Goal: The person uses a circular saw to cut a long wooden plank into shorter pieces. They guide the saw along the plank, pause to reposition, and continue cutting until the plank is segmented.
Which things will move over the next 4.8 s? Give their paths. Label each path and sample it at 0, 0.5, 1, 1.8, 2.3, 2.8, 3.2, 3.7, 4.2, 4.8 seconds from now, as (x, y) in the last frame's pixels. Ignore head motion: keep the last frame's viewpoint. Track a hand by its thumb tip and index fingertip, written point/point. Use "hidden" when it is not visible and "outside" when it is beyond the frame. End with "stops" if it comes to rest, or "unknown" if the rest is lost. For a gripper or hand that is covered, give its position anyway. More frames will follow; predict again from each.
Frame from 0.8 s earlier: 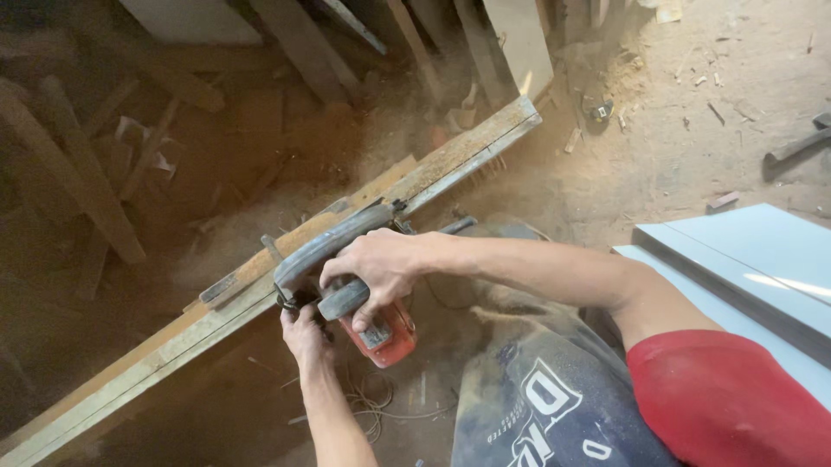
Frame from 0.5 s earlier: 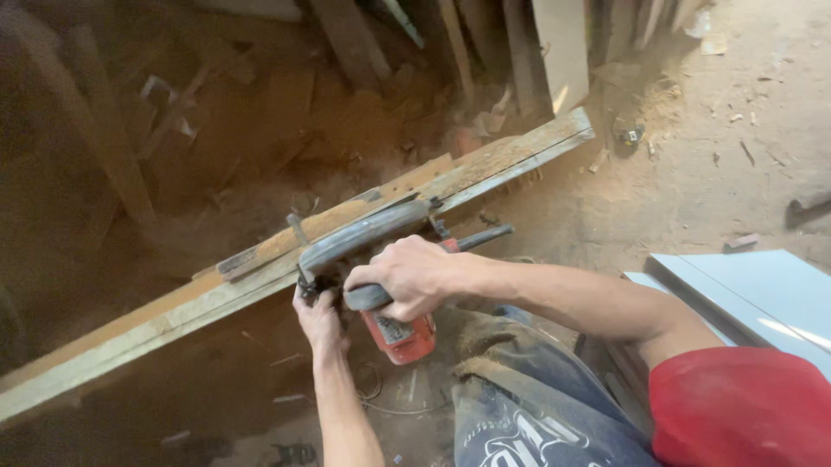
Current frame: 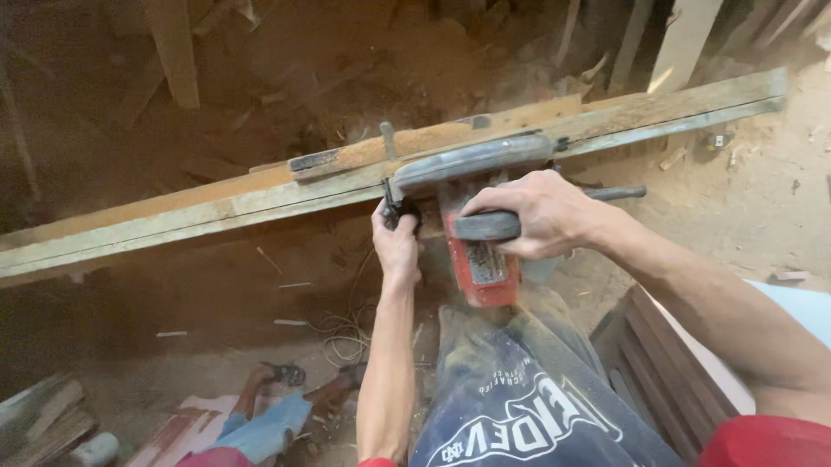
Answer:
red and grey circular saw: (476, 201) (434, 223) (380, 225) (287, 223) (209, 246) (151, 256) (124, 262) (91, 277) (60, 294) (55, 299)
left hand: (412, 215)/(394, 197) (381, 226)/(355, 208) (337, 226)/(315, 213) (243, 241)/(226, 227) (185, 254)/(170, 242) (143, 258)/(132, 244) (119, 265)/(115, 249) (89, 282)/(87, 267) (58, 294)/(56, 278) (51, 299)/(48, 281)
right hand: (494, 243)/(465, 216) (455, 267)/(423, 235) (394, 258)/(371, 229) (323, 248)/(296, 215) (223, 276)/(200, 247) (147, 291)/(122, 265) (113, 301)/(93, 272) (80, 320)/(52, 293) (7, 340)/outside (9, 343)/outside

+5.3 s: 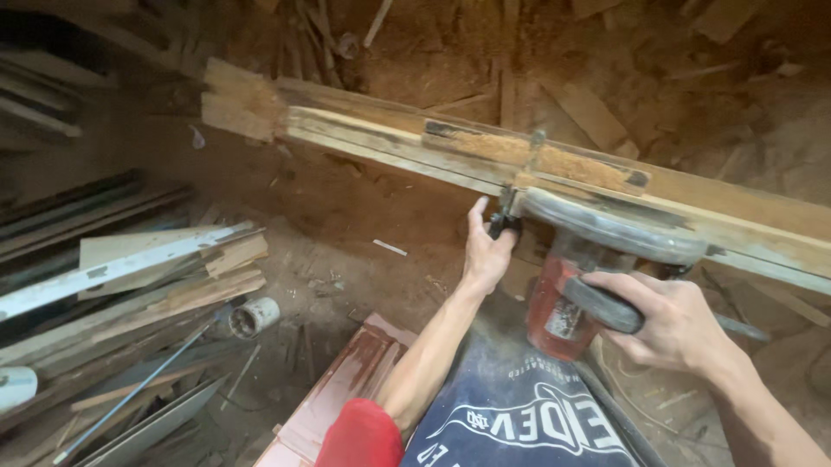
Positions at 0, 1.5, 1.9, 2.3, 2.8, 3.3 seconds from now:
red and grey circular saw: (591, 259) (467, 197) (415, 193) (378, 172) (349, 160) (336, 159)
left hand: (512, 230)/(484, 200) (418, 183)/(406, 158) (378, 173)/(372, 155) (344, 156)/(338, 142) (320, 147)/(315, 135) (310, 147)/(304, 137)
right hand: (601, 327)/(589, 277) (464, 247)/(457, 206) (390, 238)/(384, 201) (347, 212)/(340, 176) (312, 194)/(305, 160) (298, 193)/(285, 158)

